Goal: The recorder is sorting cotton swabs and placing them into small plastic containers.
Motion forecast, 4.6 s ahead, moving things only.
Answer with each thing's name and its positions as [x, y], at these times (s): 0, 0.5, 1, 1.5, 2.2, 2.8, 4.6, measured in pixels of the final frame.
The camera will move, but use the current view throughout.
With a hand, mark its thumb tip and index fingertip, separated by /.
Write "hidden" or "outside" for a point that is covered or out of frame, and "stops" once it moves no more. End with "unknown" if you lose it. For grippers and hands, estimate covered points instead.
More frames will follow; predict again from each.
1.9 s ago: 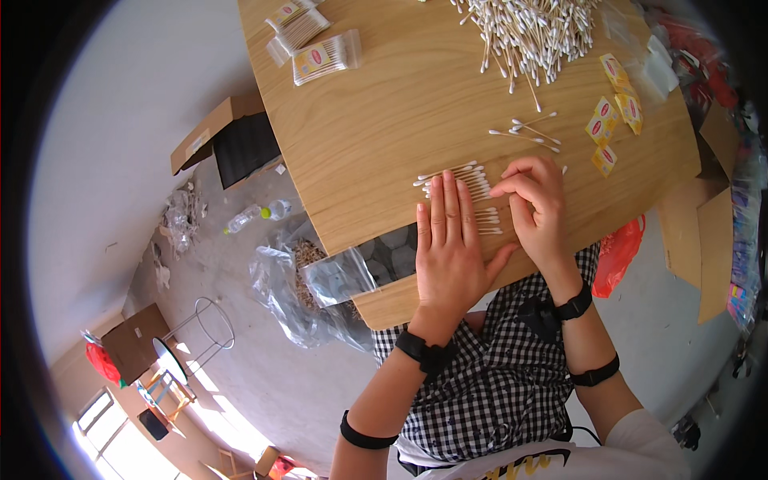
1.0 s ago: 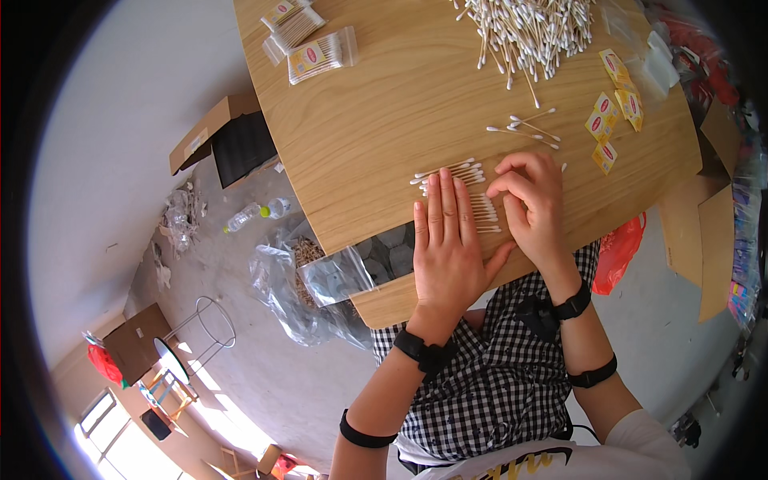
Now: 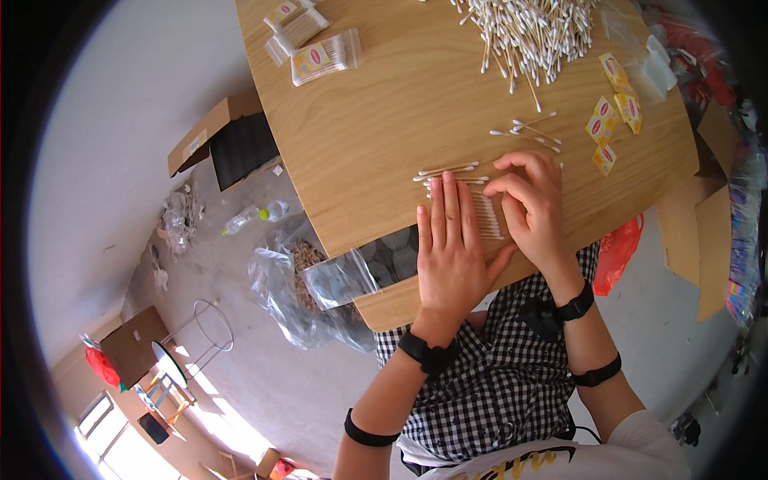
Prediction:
short row of cotton swabs: [470, 218] [476, 229] [472, 229] [472, 231] stops
larger batch of cotton swabs: [529, 132] [504, 141] [514, 138] stops
left hand: [515, 242]/[459, 186] [508, 255]/[462, 203] [397, 256]/[375, 207] [442, 257]/[409, 196] [391, 298]/[370, 238] [487, 281]/[437, 231] [410, 289]/[401, 284]
right hand: [508, 192]/[492, 186] [526, 149]/[525, 138] [549, 172]/[552, 144] [524, 212]/[504, 173] [570, 217]/[535, 173] [600, 211]/[581, 177] [464, 199]/[443, 159]

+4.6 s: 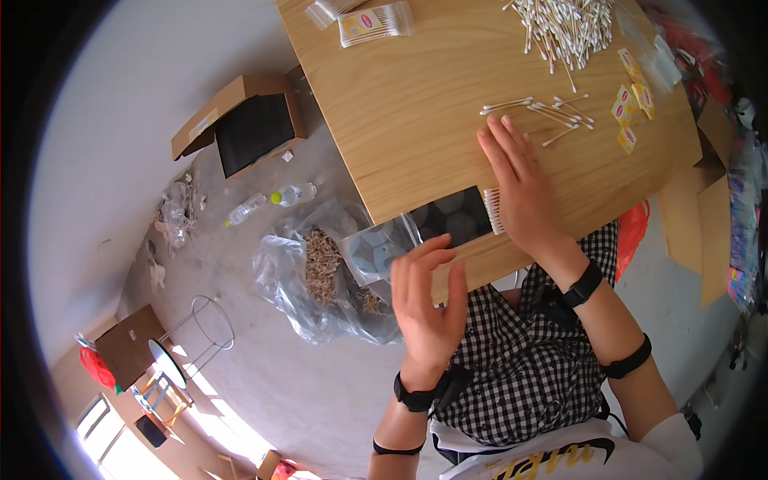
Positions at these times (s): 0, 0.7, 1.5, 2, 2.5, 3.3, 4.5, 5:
short row of cotton swabs: [514, 206] [461, 215] [448, 226] [435, 229] [421, 238] hidden [400, 242] [404, 241]
small clear plastic bag: [379, 250] [395, 244] [387, 247] [383, 249] [380, 253] [388, 248] [382, 249] [380, 250]
left hand: [455, 261]/[447, 255] [423, 265]/[401, 214] [423, 264]/[408, 217] [422, 262]/[405, 217] [419, 262]/[400, 218] [378, 222]/[374, 228] [397, 257]/[389, 254] [394, 244]/[390, 242]
right hand: [501, 173]/[484, 131] [446, 181]/[424, 139] [429, 196]/[406, 156] [414, 199]/[397, 156] [405, 205]/[385, 164] unknown

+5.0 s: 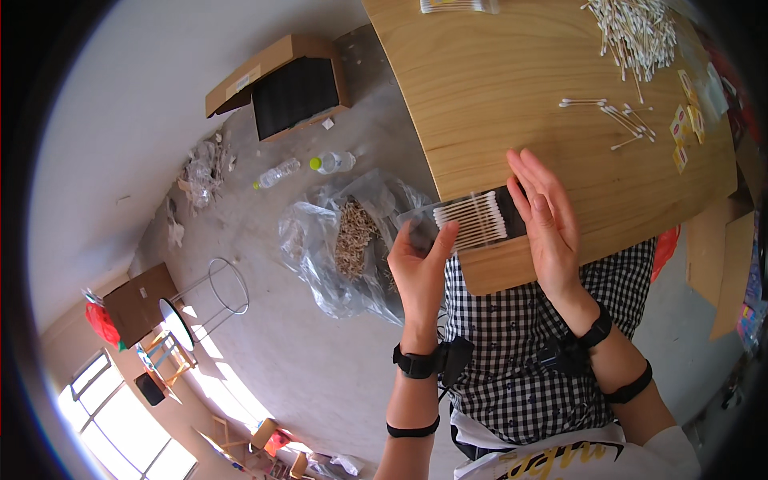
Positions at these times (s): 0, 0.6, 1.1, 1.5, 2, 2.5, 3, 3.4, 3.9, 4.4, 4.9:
larger batch of cotton swabs: [624, 120] [620, 121] [610, 146] [603, 141] [606, 161] [583, 151] [584, 152] [585, 150] [589, 147] [571, 145] [579, 146]
left hand: [449, 224]/[443, 221] [489, 209]/[471, 175] [555, 118]/[565, 106] [583, 167]/[584, 134] [580, 178]/[586, 168] [554, 183]/[554, 122] [551, 178]/[559, 136] [567, 180]/[568, 154] [564, 147]/[563, 141] [534, 152]/[533, 127] [595, 181]/[554, 111]
right hand: [538, 198]/[528, 153] [625, 143]/[626, 101] [615, 153]/[615, 144] [594, 68]/[617, 63] [627, 102]/[632, 100] [602, 149]/[602, 141] [608, 151]/[608, 142] [603, 151]/[604, 143] [611, 139]/[616, 136] [581, 134]/[580, 126] [610, 148]/[609, 132]

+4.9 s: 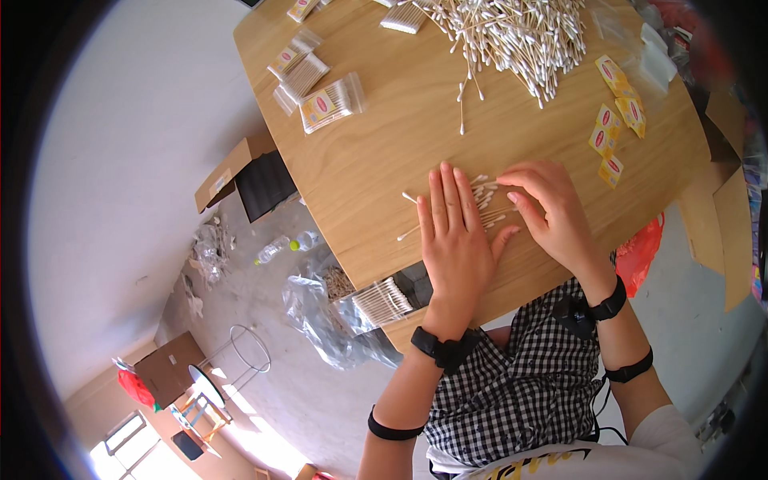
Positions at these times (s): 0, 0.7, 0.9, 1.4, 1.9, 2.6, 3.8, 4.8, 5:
larger batch of cotton swabs: [470, 209] [480, 216] [474, 216] [474, 224] [475, 225] [486, 221] [488, 226] [481, 234] [479, 211]
left hand: [514, 225]/[453, 173] [523, 238]/[464, 185] [496, 235]/[453, 188] [425, 233]/[425, 219] [399, 250]/[397, 245] [530, 255]/[472, 196] [534, 272]/[477, 202] [524, 268]/[464, 209] [527, 245]/[464, 182]
right hand: [515, 194]/[508, 179] [520, 171]/[514, 168] [500, 187]/[492, 181] [475, 254]/[465, 202] [472, 246]/[468, 190] [551, 224]/[566, 178] [554, 223]/[555, 222] [533, 198]/[525, 187] [544, 214]/[537, 202]

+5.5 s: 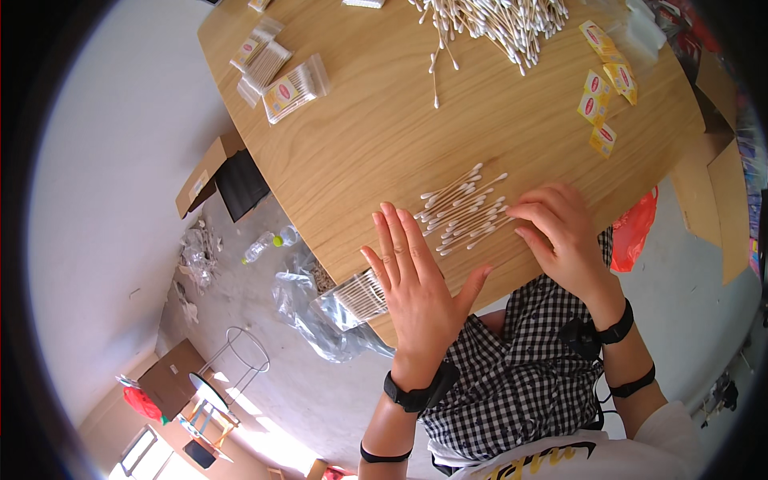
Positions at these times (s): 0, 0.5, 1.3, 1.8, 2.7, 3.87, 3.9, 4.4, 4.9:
left hand: [490, 266]/[403, 212] [485, 248]/[426, 194] [516, 294]/[468, 239] [510, 258]/[459, 203] [434, 216]/[395, 162] [405, 228]/[380, 177] [400, 228]/[378, 175] unknown
right hand: [525, 225]/[518, 214] [523, 221]/[530, 220] [539, 246]/[546, 247] [492, 175]/[485, 165] [478, 170]/[475, 167] [486, 175]/[466, 144] [487, 173]/[469, 141] [478, 197]/[461, 173] [504, 168]/[476, 138]

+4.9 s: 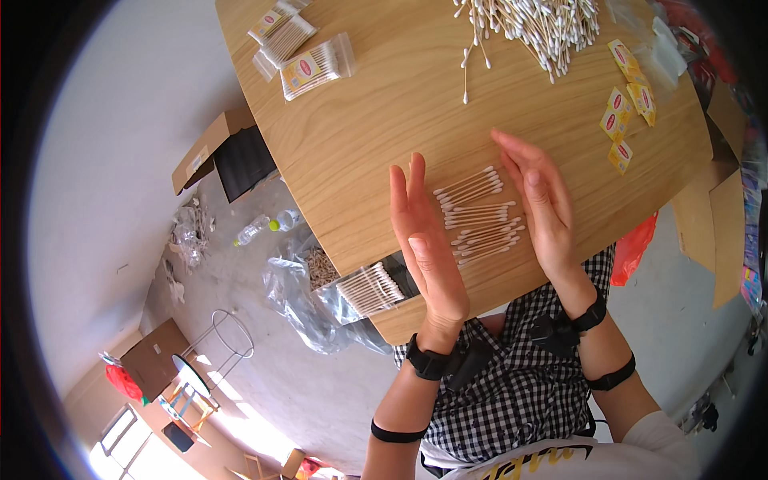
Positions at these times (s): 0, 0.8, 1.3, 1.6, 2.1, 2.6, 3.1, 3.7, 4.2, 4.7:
larger batch of cotton swabs: [479, 216] [483, 229] stops
right hand: [529, 172]/[501, 138] [567, 212]/[532, 166] [564, 227]/[524, 167] [575, 230]/[540, 170] [520, 221]/[521, 216] [518, 220]/[521, 217] [674, 267]/[671, 264] [538, 237]/[534, 251] stops

